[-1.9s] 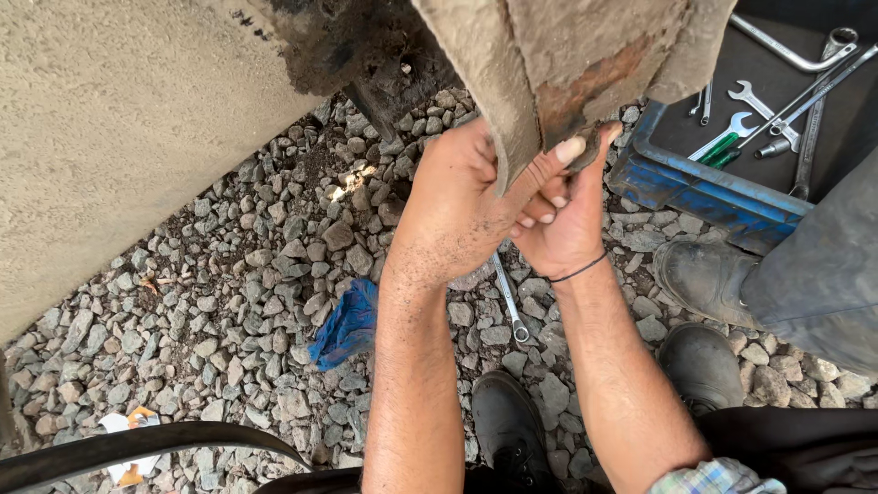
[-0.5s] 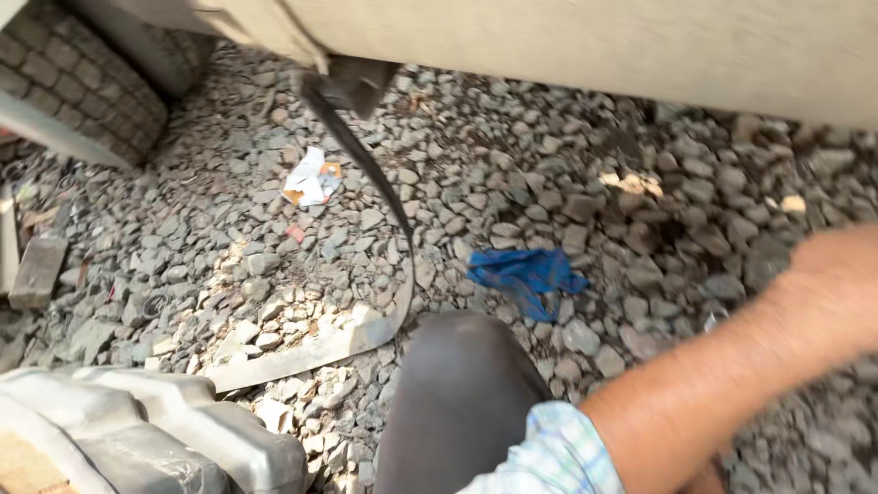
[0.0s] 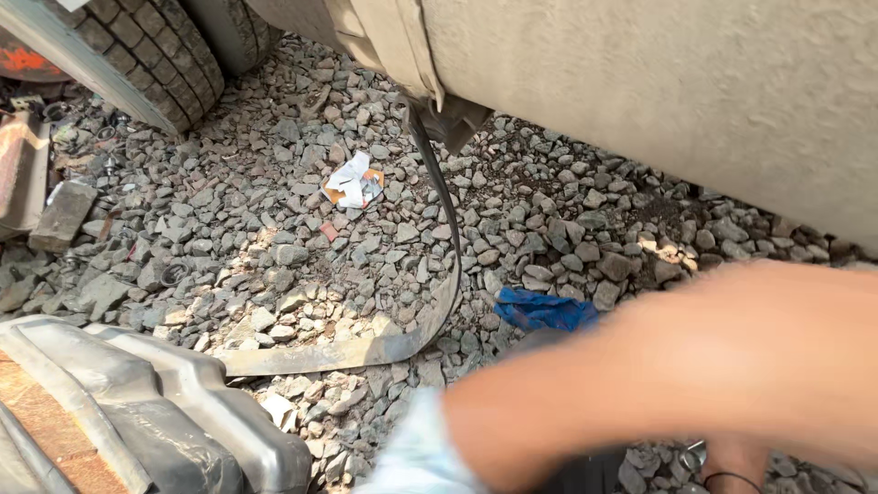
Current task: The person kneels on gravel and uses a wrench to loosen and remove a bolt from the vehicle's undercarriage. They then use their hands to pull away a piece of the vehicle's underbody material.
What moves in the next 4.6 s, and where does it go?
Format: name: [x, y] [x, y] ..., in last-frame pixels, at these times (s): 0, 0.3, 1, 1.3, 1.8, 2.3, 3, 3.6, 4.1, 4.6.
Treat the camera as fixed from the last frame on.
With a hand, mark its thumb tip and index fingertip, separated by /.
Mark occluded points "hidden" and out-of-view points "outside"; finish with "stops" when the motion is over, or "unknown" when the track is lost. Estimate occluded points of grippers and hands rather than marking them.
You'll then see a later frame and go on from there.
silver ring wrench: [694, 450] [728, 406] [706, 370] [570, 285] [511, 269] [491, 245] [456, 217] [481, 218] [476, 227] [467, 225]
long black rubber strap: [442, 305] [435, 316] [435, 328] stops
left hand: outside [474, 250]/[422, 222] [582, 262]/[581, 274] [388, 149]/[432, 142] [393, 103]/[420, 109] [418, 107]/[459, 109] [424, 105]/[472, 121] [426, 106]/[477, 119] [429, 102]/[480, 119] [434, 102]/[479, 126]
right hand: [722, 405]/[713, 411] [714, 413]/[712, 416] [689, 402]/[686, 399] [573, 320]/[564, 315] [511, 291]/[501, 282] [499, 261]/[493, 257] [458, 241]/[455, 232] [506, 245]/[503, 233] [528, 245]/[489, 242] [490, 246]/[459, 249]

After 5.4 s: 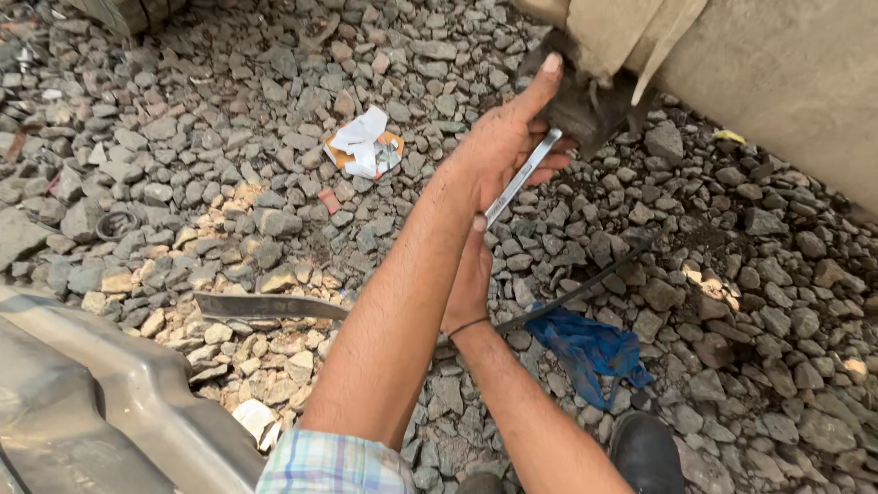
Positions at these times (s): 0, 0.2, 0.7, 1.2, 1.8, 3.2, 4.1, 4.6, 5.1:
silver ring wrench: [499, 206] [531, 229] [625, 231] [504, 181] [633, 229] [516, 154] [645, 223] [490, 194] [600, 231]
left hand: [551, 63]/[560, 116] [549, 71]/[561, 125] [549, 73]/[579, 98] [557, 74]/[558, 121] [546, 71]/[566, 121] [552, 84]/[552, 101] [548, 74]/[570, 111] [567, 76]/[555, 131] [547, 83]/[561, 123]
right hand: [489, 232]/[441, 229] [527, 241]/[499, 265] [608, 265]/[608, 288] [415, 214]/[417, 233] [622, 266]/[625, 283] [409, 219]/[406, 212] [642, 257]/[636, 244] [390, 221]/[399, 237] [580, 275]/[591, 294]

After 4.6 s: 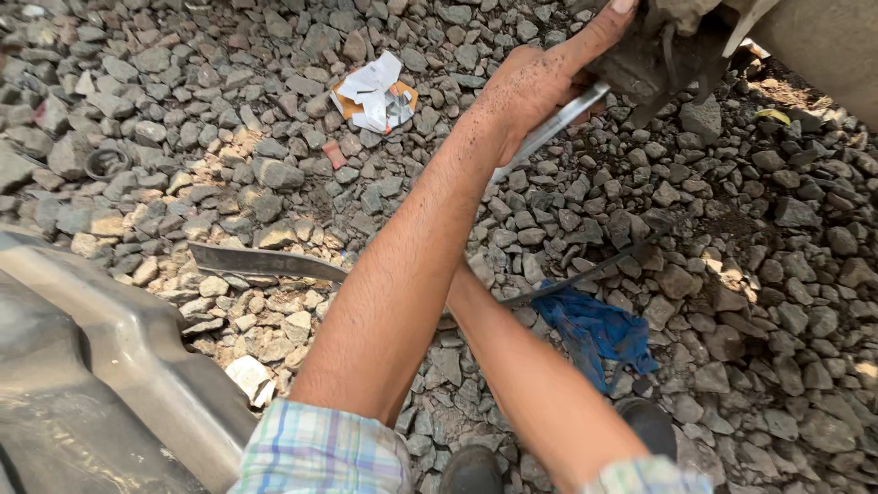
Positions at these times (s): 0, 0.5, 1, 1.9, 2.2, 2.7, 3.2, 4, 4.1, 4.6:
silver ring wrench: [514, 161] [626, 211] [755, 162] [551, 205] [672, 199] [750, 151] [677, 200] [598, 199] [668, 188] [709, 182]
left hand: [623, 26]/[593, 94] [598, 32]/[599, 85] [601, 29]/[634, 62] [600, 35]/[590, 91] [598, 23]/[607, 80] [592, 29]/[606, 53] [592, 28]/[619, 49] [604, 22]/[603, 73] [602, 18]/[614, 60] [597, 25]/[618, 49]
right hand: [401, 182]/[409, 201] [598, 256]/[608, 277] [783, 213]/[787, 230] [523, 267]/[507, 277] [692, 257]/[685, 290] [759, 195]/[776, 202] [680, 262]/[684, 267] [599, 267]/[577, 280] [697, 246]/[682, 259] [751, 233]/[745, 241]

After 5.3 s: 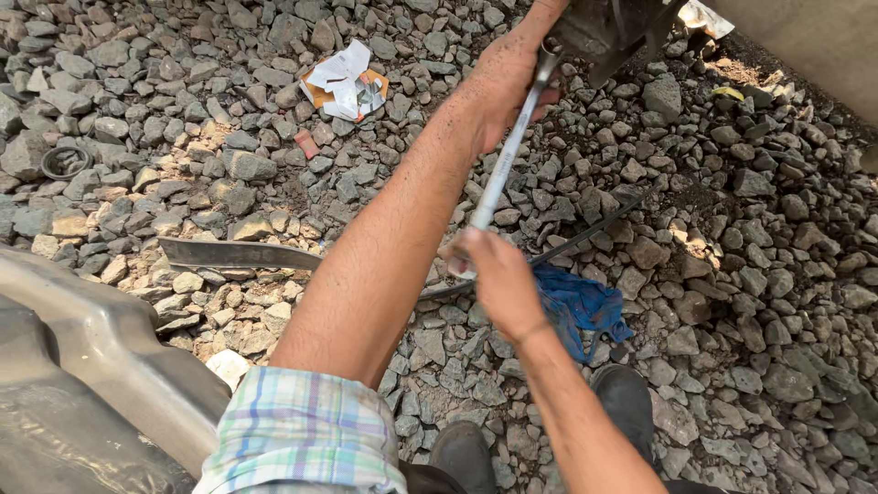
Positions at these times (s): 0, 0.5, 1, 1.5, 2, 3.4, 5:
silver ring wrench: [503, 165] [675, 138] [640, 159] [507, 165] [650, 141] [653, 160] [683, 130]
left hand: outside/[562, 58] outside/[586, 18] outside/[579, 15] outside/[555, 44] [545, 4]/[572, 25] outside/[580, 27] [564, 18]/[589, 19]
right hand: [486, 234]/[470, 248] [732, 179]/[718, 204] [683, 201]/[679, 206] [498, 228]/[479, 244] [705, 176]/[695, 189] [687, 209]/[656, 233] [722, 194]/[708, 190]

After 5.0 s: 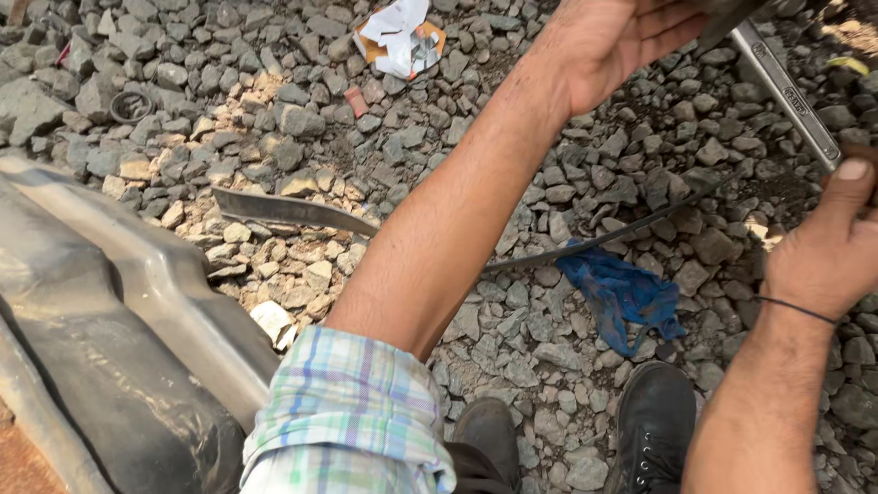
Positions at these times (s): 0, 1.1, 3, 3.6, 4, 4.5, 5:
silver ring wrench: [796, 104] [810, 81] [554, 128] [772, 104] [769, 117] [581, 137] [575, 131]
left hand: outside outside outside outside outside outside/[685, 8] outside
right hand: [834, 185]/[814, 179] [857, 134]/[854, 130] [510, 195]/[495, 189] [867, 140]/[833, 165] [836, 161]/[823, 178] [539, 216]/[537, 217] [730, 307]/[748, 288]

